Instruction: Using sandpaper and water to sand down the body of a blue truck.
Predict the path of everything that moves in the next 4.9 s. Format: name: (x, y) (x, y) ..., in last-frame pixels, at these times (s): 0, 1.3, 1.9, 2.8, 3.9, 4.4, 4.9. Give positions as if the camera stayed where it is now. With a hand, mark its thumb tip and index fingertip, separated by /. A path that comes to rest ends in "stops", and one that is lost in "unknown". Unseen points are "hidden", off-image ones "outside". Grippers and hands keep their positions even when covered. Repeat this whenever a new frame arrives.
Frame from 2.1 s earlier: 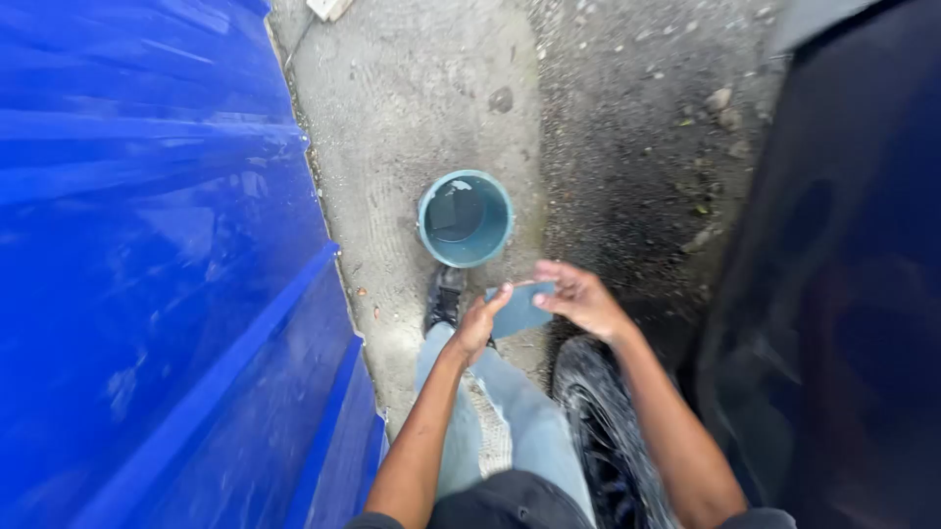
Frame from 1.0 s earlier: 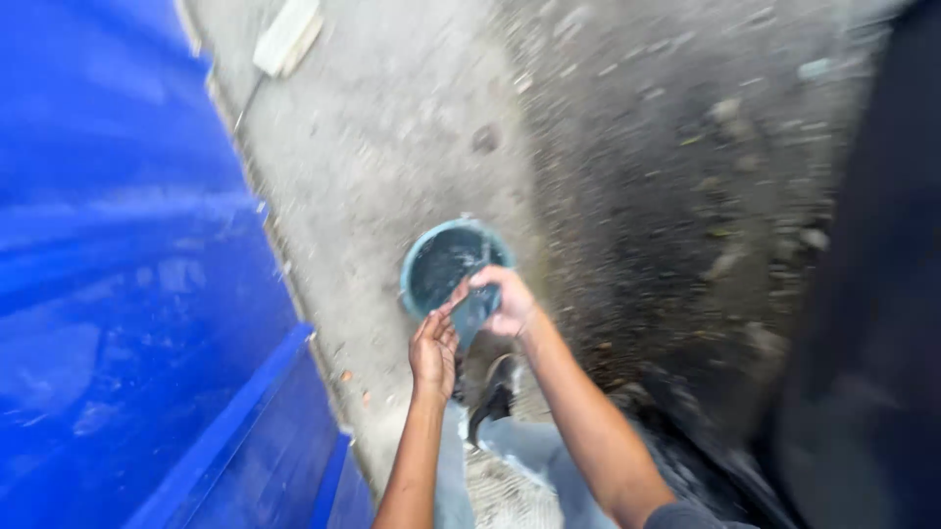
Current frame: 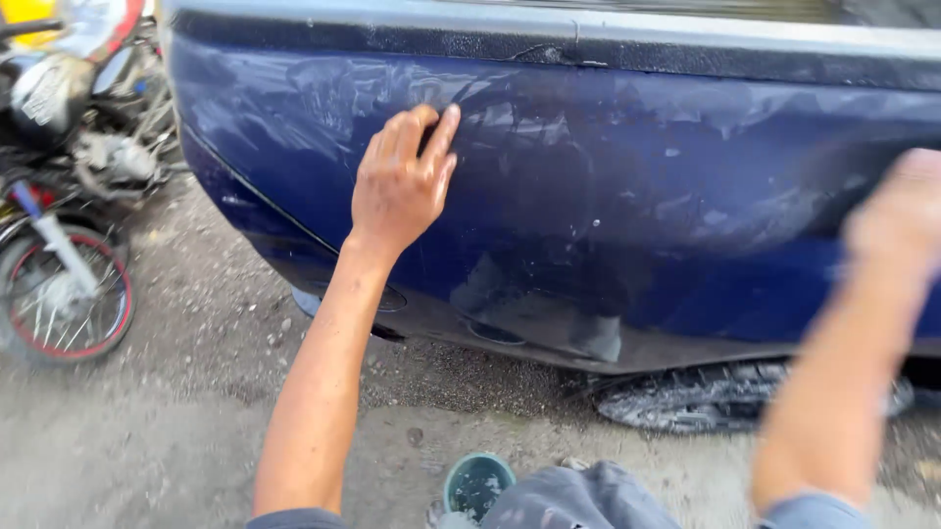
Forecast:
folded blue-gray sandpaper: hidden (671, 116) (510, 115) (582, 63) (572, 77) (528, 83) (488, 89)
left hand: (460, 162)/(459, 120) (393, 146)/(400, 87) (393, 146)/(395, 85) (390, 144)/(394, 86) (396, 139)/(400, 79) (379, 126)/(380, 71) (376, 123)/(376, 69)

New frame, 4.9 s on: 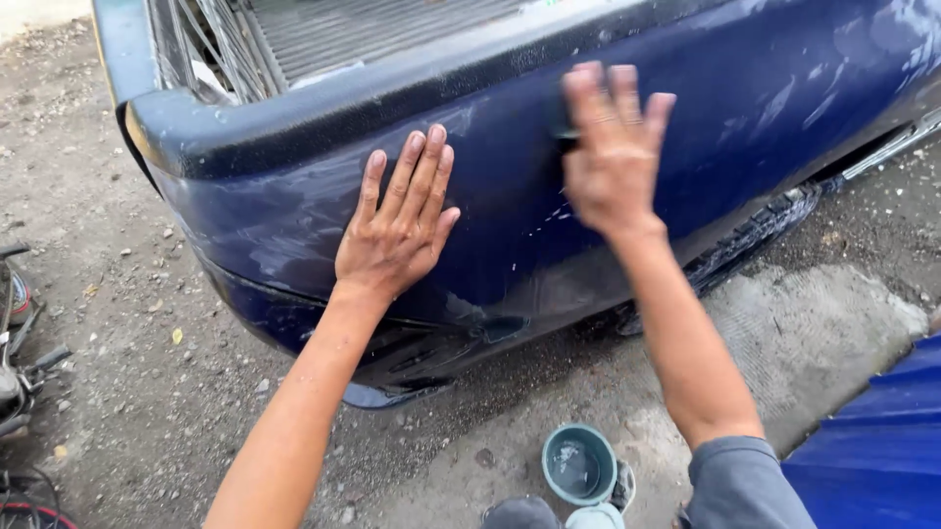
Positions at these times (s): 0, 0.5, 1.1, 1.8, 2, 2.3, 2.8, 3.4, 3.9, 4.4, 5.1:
folded blue-gray sandpaper: (578, 121) (635, 59) (484, 159) (494, 139) (568, 119) (555, 118) (617, 69) (491, 142) (670, 78) (674, 84) (688, 89)
left hand: (454, 209)/(445, 147) (445, 209)/(435, 146) (437, 206)/(435, 147) (430, 201)/(431, 144) (428, 204)/(427, 146) (431, 203)/(430, 145) (429, 199)/(426, 139) (430, 201)/(427, 140) stops
right hand: (570, 149)/(562, 79) (573, 107)/(612, 52) (494, 184)/(519, 121) (501, 165)/(545, 104) (532, 150)/(565, 89) (540, 150)/(576, 95) (589, 108)/(626, 52) (503, 166)/(530, 97) (600, 114)/(648, 61) (606, 121)/(660, 81) (614, 126)/(667, 83)

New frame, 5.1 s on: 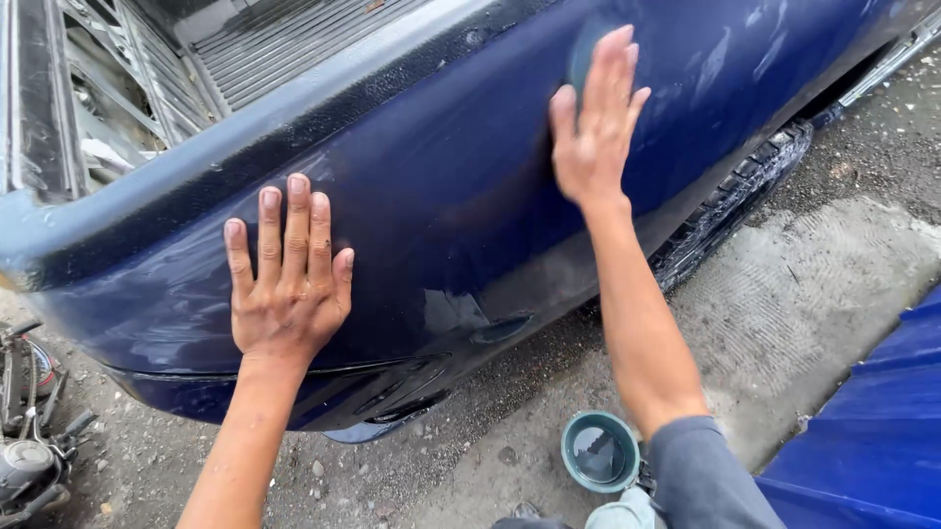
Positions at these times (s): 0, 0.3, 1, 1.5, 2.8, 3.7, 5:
folded blue-gray sandpaper: (593, 62) (488, 123) (431, 207) (570, 150) (679, 355) (713, 384) hidden
left hand: (345, 248)/(318, 189) (347, 250)/(322, 188) (345, 244)/(316, 180) (345, 242)/(319, 178) (614, 197)/(631, 158) (642, 172)/(645, 116) (464, 252)/(442, 205)
right hand: (524, 118)/(568, 60) (460, 172)/(481, 99) (428, 234)/(461, 169) (517, 187)/(550, 138) (686, 358)/(700, 336) (716, 375)/(717, 372) (649, 115)/(685, 93)

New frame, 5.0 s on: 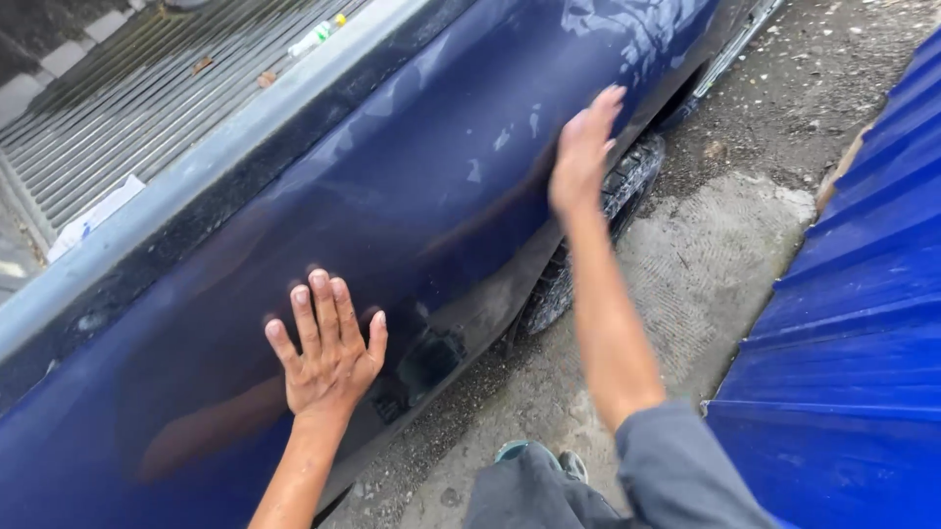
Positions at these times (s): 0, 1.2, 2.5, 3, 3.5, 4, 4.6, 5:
folded blue-gray sandpaper: hidden (543, 154) (512, 193) (515, 204) (516, 211) (518, 189) (521, 158) (524, 136)
left hand: (376, 316)/(333, 275) (379, 330)/(334, 291) (371, 331)/(336, 292) (424, 299)/(396, 259) (469, 259)/(449, 214) (464, 255)/(443, 213) (449, 249)/(428, 207) (432, 258)/(408, 217)
right hand: (570, 128)/(607, 98) (505, 168)/(540, 126) (485, 199)/(516, 155) (553, 154)/(586, 112) (531, 199)/(548, 161) (525, 182)/(542, 133) (551, 132)/(585, 95) (518, 131)/(539, 92)

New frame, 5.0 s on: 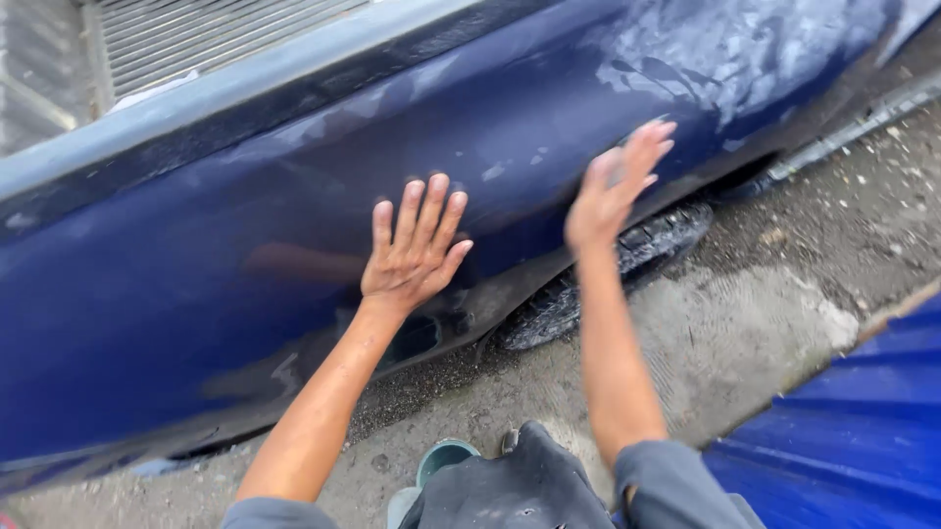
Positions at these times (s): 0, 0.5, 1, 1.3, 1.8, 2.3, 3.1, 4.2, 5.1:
folded blue-gray sandpaper: (620, 162) (569, 195) (523, 224) (349, 284) (305, 320) (346, 254) (32, 398) (269, 380) (355, 366)
left hand: (467, 239)/(459, 189) (348, 224)/(269, 206) (65, 324)/outside outside outside outside outside outside outside
right hand: (615, 154)/(660, 123) (613, 182)/(653, 163) (497, 223)/(542, 213) (335, 287)/(339, 253) (260, 306)/(309, 272) (307, 253)/(350, 220) (61, 413)/outside (272, 356)/(305, 328) (365, 354)/(409, 348)

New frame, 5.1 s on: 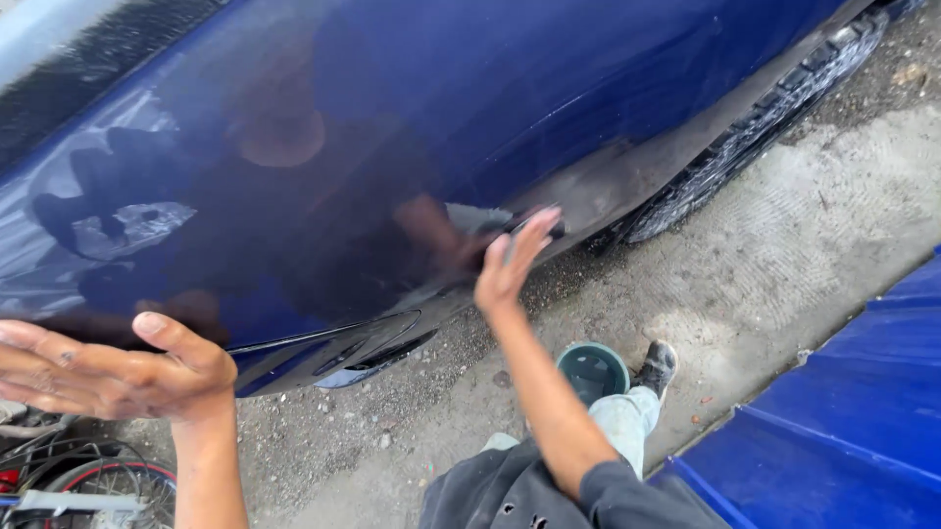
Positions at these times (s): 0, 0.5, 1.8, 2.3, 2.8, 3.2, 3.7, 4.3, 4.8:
folded blue-gray sandpaper: (518, 242) (586, 209) (495, 266) (516, 254) (586, 208) (579, 239) (789, 193) (711, 182) (753, 190)
left hand: (152, 337)/(33, 347) (117, 352)/(6, 360) (130, 406)/(25, 401) (258, 330)/(245, 285) (388, 289)/(407, 231) (526, 246)/(571, 190) (713, 181)/(780, 112) (745, 102)/outside (743, 99)/outside
right hand: (525, 225)/(571, 202) (582, 202)/(620, 191) (477, 269)/(515, 237) (493, 253)/(532, 236) (573, 201)/(607, 193) (571, 230)/(605, 221) (798, 188)/(813, 164) (708, 173)/(747, 160) (762, 183)/(762, 152)

